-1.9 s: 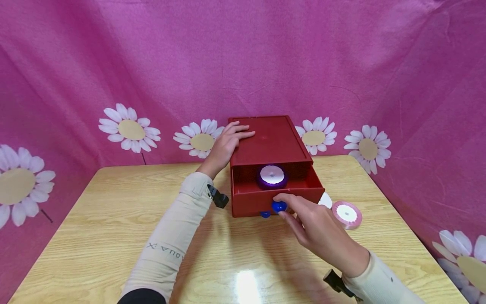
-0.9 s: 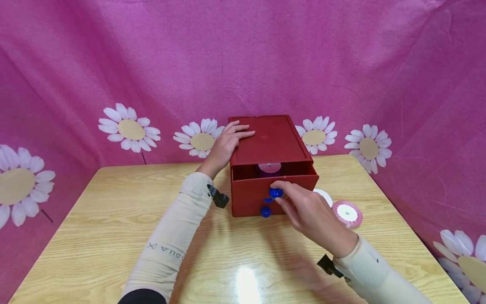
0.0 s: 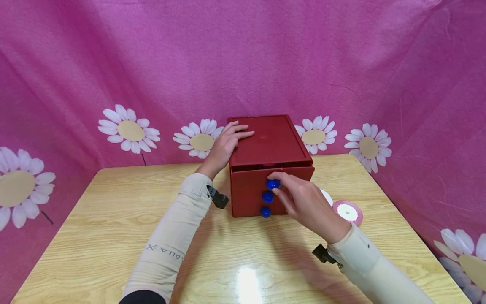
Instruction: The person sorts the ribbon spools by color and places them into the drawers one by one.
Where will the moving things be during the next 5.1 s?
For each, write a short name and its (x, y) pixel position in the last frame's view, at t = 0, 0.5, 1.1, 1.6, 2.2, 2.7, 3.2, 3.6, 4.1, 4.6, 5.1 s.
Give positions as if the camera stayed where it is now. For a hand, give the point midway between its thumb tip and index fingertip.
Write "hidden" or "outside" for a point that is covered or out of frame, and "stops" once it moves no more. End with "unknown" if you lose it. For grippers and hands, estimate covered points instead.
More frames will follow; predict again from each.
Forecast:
right hand: (273, 185) (272, 181) (271, 179) (271, 179) (271, 178) (272, 178) (275, 179) (279, 184) (277, 190) (273, 194) (269, 198)

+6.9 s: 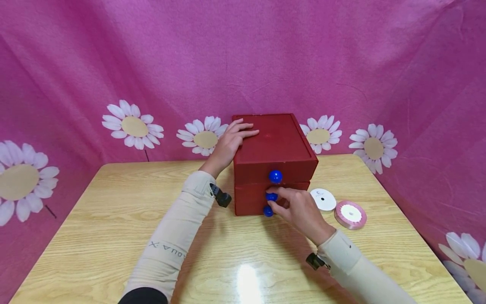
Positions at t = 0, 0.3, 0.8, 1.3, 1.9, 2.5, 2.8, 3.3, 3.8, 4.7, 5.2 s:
red middle drawer with blue knob: (272, 194) (272, 194) (272, 195) (273, 196) (273, 198) (274, 200) (275, 201) (275, 205) (276, 206) (277, 210) (278, 213)
right hand: (270, 198) (270, 198) (270, 199) (271, 201) (272, 203) (274, 207) (275, 212) (276, 218) (277, 222) (278, 231) (278, 237)

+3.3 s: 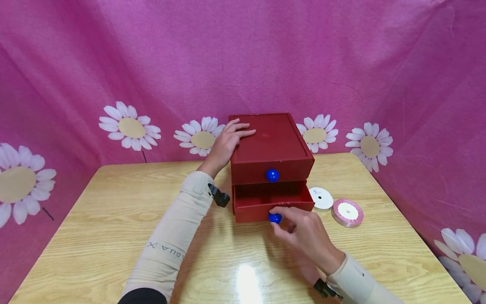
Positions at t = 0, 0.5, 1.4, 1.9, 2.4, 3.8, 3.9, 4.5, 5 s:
red middle drawer with blue knob: (273, 203) (273, 205) (274, 209) (275, 212) (275, 214) (276, 218) stops
right hand: (273, 217) (275, 220) (275, 229) (276, 236) (276, 242) (277, 249) stops

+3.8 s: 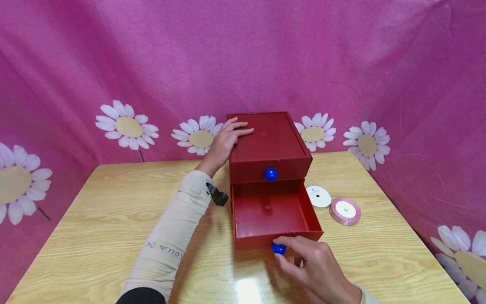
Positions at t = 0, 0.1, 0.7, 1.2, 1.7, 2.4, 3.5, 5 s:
right hand: (276, 248) (275, 248) (274, 249) (274, 251) (275, 251) (275, 252) (290, 247) (321, 222)

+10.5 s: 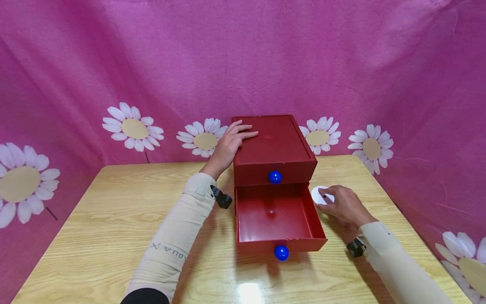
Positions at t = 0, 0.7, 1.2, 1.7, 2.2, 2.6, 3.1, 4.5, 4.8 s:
white ribbon spool: (323, 196) (324, 194) (327, 193) (329, 191) (332, 191) (334, 191) (326, 191) (292, 201) (288, 203)
right hand: (318, 196) (319, 193) (323, 192) (325, 192) (327, 192) (327, 193) (321, 193) (288, 204) (283, 206)

